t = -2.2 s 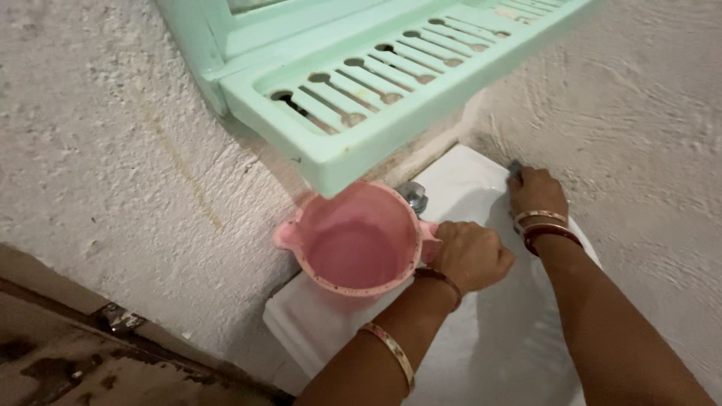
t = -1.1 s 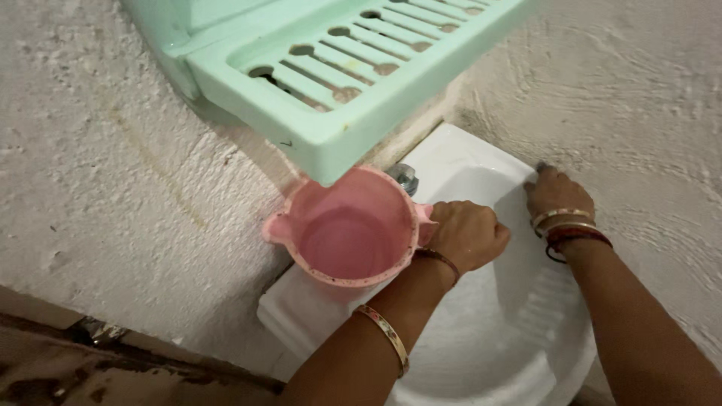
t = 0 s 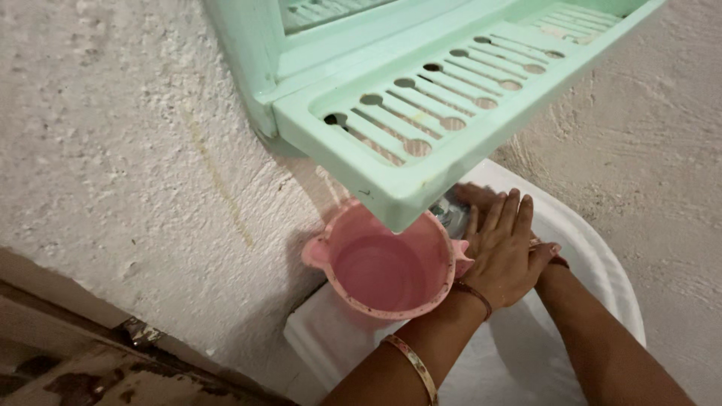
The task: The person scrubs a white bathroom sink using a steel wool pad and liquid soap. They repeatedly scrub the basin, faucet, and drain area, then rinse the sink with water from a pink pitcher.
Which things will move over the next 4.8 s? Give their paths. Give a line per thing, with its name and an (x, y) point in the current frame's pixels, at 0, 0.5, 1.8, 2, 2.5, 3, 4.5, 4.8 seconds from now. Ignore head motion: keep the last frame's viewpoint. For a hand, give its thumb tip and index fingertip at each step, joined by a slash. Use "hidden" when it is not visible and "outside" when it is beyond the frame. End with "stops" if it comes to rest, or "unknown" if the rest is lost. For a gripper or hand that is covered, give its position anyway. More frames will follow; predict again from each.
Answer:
grey steel wool pad: (516, 199) (465, 186) (491, 175) (541, 187) (511, 314) hidden (440, 300) (446, 301)
left hand: (556, 248)/(525, 199) (557, 251)/(523, 202) (511, 241)/(517, 207) (508, 241)/(518, 211) (508, 253)/(507, 230) (478, 367)/(473, 347) outside/(453, 385) outside/(454, 386)
right hand: (474, 220)/(470, 194) (473, 210)/(475, 188) (500, 193)/(499, 177) (537, 216)/(546, 192) (509, 351)/(514, 323) (491, 362)/(497, 343) (451, 315)/(448, 307) (455, 311)/(452, 308)

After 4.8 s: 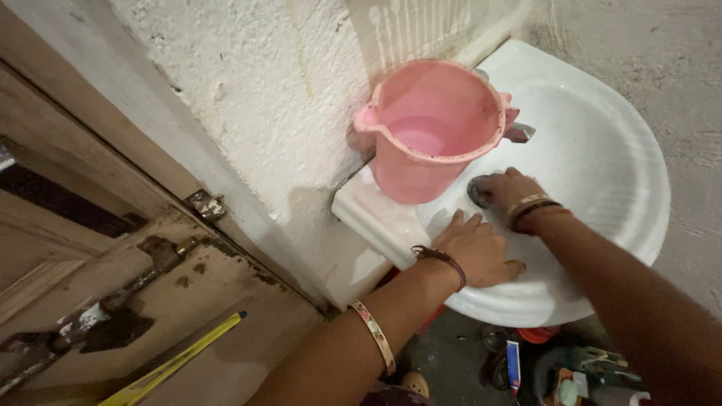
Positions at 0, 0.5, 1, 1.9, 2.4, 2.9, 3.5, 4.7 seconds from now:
grey steel wool pad: (479, 191) (475, 190) (511, 174) (509, 221) (525, 109) (464, 187) (457, 181) (585, 111)
left hand: (521, 274)/(490, 256) (521, 273)/(490, 254) (520, 273)/(492, 258) (503, 253)/(490, 242) (500, 255)/(489, 237) (505, 219)/(498, 215) (490, 245)/(480, 249) (496, 244)/(500, 215)
right hand: (489, 198)/(485, 198) (485, 201)/(486, 197) (514, 179)/(514, 181) (512, 227)/(503, 220) (521, 120)/(535, 107) (468, 162)/(472, 150) (453, 185)/(458, 177) (604, 146)/(588, 113)

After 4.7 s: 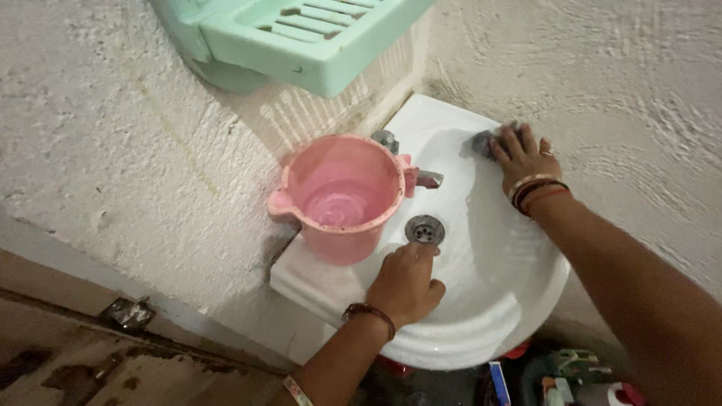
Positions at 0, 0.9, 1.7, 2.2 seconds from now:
grey steel wool pad: (487, 142) (516, 257) (550, 145) (527, 137)
left hand: (435, 282)/(434, 252) (464, 290)/(459, 269) (570, 300)/(555, 242) (576, 286)/(556, 232)
right hand: (511, 168)/(491, 142) (495, 296)/(530, 263) (538, 164)/(552, 152) (520, 157)/(525, 136)

